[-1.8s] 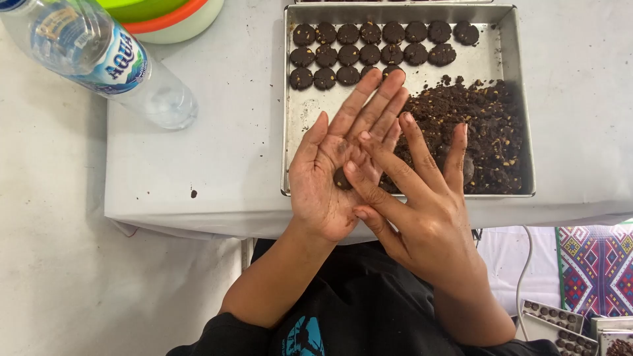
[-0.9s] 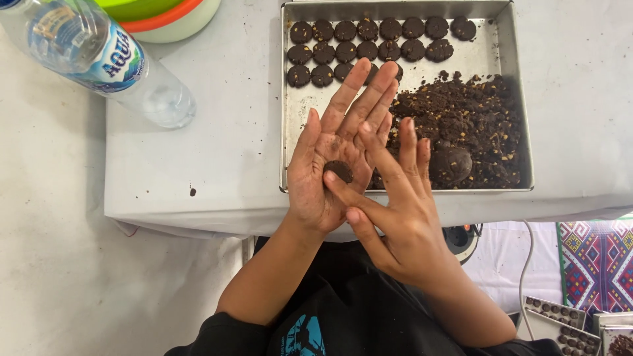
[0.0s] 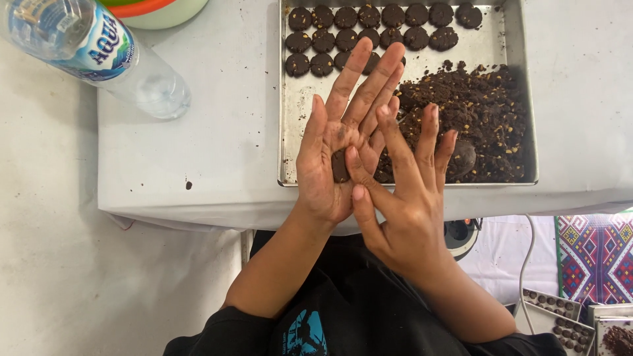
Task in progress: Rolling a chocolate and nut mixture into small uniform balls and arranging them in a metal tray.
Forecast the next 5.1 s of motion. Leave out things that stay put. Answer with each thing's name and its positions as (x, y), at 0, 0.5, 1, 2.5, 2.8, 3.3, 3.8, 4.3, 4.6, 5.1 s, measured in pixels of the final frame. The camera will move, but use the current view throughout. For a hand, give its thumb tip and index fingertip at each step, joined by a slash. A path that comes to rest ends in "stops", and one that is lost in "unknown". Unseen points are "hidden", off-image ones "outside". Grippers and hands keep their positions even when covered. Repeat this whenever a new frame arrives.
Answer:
chocolate nut dough disc: (341, 166) (340, 164) (344, 178) (352, 161) (354, 164) (394, 158) (472, 41) (467, 40) (473, 42) (473, 42)
left hand: (317, 100)/(365, 46) (309, 100)/(351, 49) (315, 104)/(351, 55) (326, 101)/(372, 53) (330, 103)/(371, 54) (323, 101)/(360, 56) (312, 111)/(322, 90) (321, 111)/(327, 92) (325, 109)/(331, 92) (387, 124)/(397, 100)
right hand: (362, 183)/(342, 154) (358, 189)/(330, 161) (348, 176)/(353, 168) (358, 165)/(360, 129) (354, 168)/(356, 144) (398, 156)/(399, 142) (487, 32)/(481, 27) (482, 31)/(483, 29) (461, 145)/(444, 104) (461, 153)/(450, 125)

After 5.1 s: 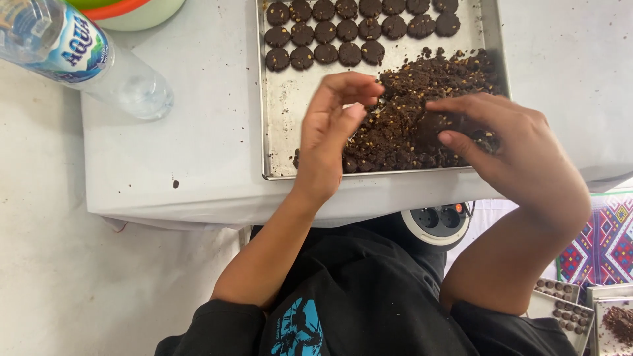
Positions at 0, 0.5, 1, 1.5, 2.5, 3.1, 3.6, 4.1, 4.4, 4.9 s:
chocolate nut dough disc: hidden hidden hidden hidden hidden hidden (355, 126) (343, 129) hidden hidden
left hand: (362, 109)/(370, 85) (425, 155)/(438, 111) (427, 158)/(440, 121) (426, 159)/(440, 121) (402, 131)/(408, 87) (371, 100)/(389, 51) (341, 68)/(387, 30) (325, 69)/(373, 25) (322, 71)/(366, 33) (309, 84)/(358, 37)
right hand: (440, 135)/(428, 108) (446, 135)/(439, 120) (460, 127)/(455, 114) (453, 117)/(467, 98) (454, 131)/(453, 127) (442, 133)/(448, 86) (363, 134)/(353, 108) (352, 120)/(340, 116) (349, 129)/(326, 118) (352, 165)/(337, 161)

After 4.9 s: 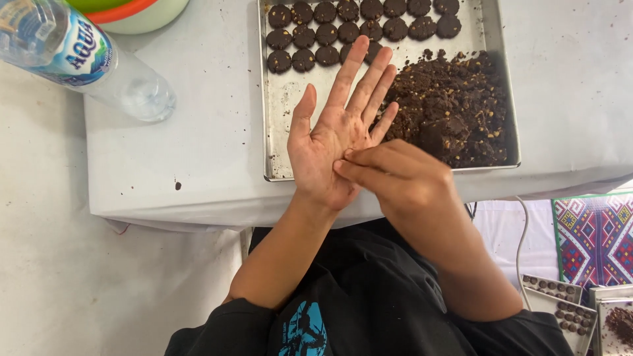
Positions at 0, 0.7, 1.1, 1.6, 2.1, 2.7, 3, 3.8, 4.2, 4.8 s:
chocolate nut dough disc: hidden hidden hidden hidden (331, 141) (328, 155) (330, 153) (325, 153) (331, 153) (326, 148)
left hand: (311, 89)/(360, 43) (334, 98)/(383, 68) (324, 92)/(371, 65) (316, 82)/(364, 57) (304, 73)/(357, 43) (301, 84)/(354, 26) (310, 80)/(358, 25) (306, 88)/(344, 19) (308, 84)/(354, 25) (294, 85)/(342, 27)
right hand: (353, 170)/(339, 165) (282, 194)/(269, 109) (290, 136)/(273, 66) (271, 170)/(245, 82) (375, 128)/(321, 80) (349, 179)/(327, 160) (369, 170)/(333, 144) (357, 181)/(334, 145) (378, 164)/(343, 137) (345, 183)/(319, 151)

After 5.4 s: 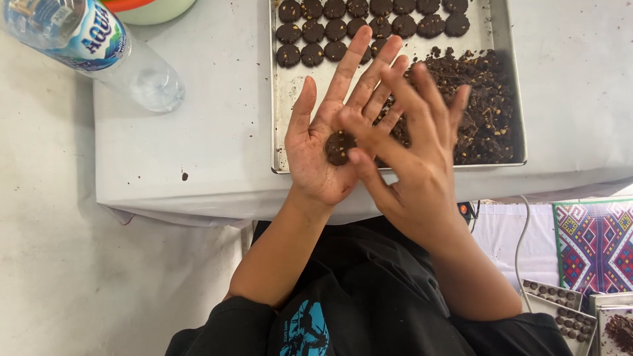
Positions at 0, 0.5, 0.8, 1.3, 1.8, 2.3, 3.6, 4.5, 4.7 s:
chocolate nut dough disc: (340, 148) (333, 156) (337, 162) (331, 139) (326, 140) (348, 154) outside (423, 5) (423, 7)
left hand: (308, 79)/(364, 31) (307, 80)/(358, 35) (308, 82)/(358, 32) (315, 82)/(367, 36) (314, 71)/(356, 16) (337, 70)/(412, 53) outside (358, 39)/(377, 4) outside
right hand: (354, 143)/(346, 110) (338, 151)/(337, 145) (337, 169)/(336, 140) (338, 147)/(338, 143) (349, 189)/(318, 141) (348, 164)/(340, 143) outside (413, 23)/(401, 8) (415, 26)/(406, 9)

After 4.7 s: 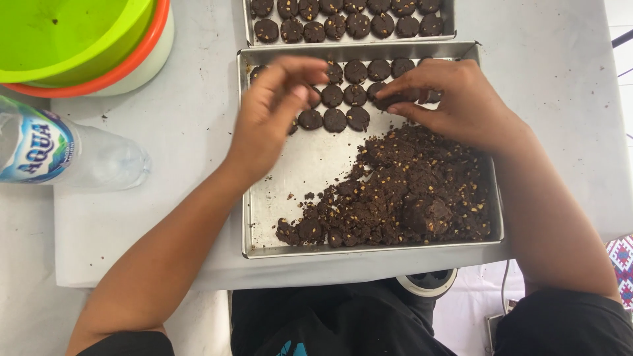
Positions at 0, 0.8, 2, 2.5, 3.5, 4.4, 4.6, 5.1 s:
chocolate nut dough disc: (396, 100) (281, 154) (272, 155) stops
left hand: (303, 91)/(322, 70) (215, 59)/(220, 33) (249, 71)/(262, 54) (283, 91)/(300, 78) (290, 97)/(306, 86) stops
right hand: (389, 111)/(379, 96) (301, 153)/(293, 151) (365, 89)/(352, 82) (360, 100)/(359, 92) (382, 104)/(371, 97) (406, 133)/(396, 128) (420, 144)/(412, 142) (384, 108)/(381, 102)

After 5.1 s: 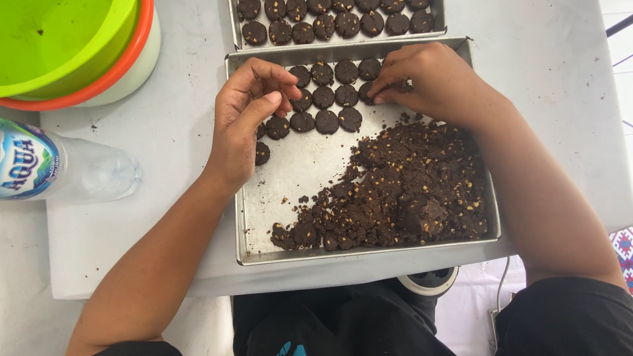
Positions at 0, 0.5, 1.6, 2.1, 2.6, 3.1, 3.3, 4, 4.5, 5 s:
large lump of chocolate dough: (421, 217) (421, 217) (421, 217) (421, 217) (421, 217) (421, 217) (421, 217) (427, 215) (426, 152) (394, 143)
left hand: (275, 96)/(292, 83) (276, 97)/(293, 84) (271, 91)/(286, 82) (269, 88)/(283, 79) (265, 85)/(278, 77) (271, 84)/(282, 75) (272, 83)/(283, 75) (279, 87)/(288, 74) (280, 87)/(292, 75) (279, 74)/(293, 63)
right hand: (374, 102)/(371, 97) (407, 143)/(403, 144) (383, 150)/(360, 144) (388, 161)/(359, 151) (382, 167)/(360, 163) (365, 169)/(336, 153) (355, 175)/(332, 162) (429, 256)/(399, 229) (442, 160)/(398, 161) (374, 170)/(393, 177)

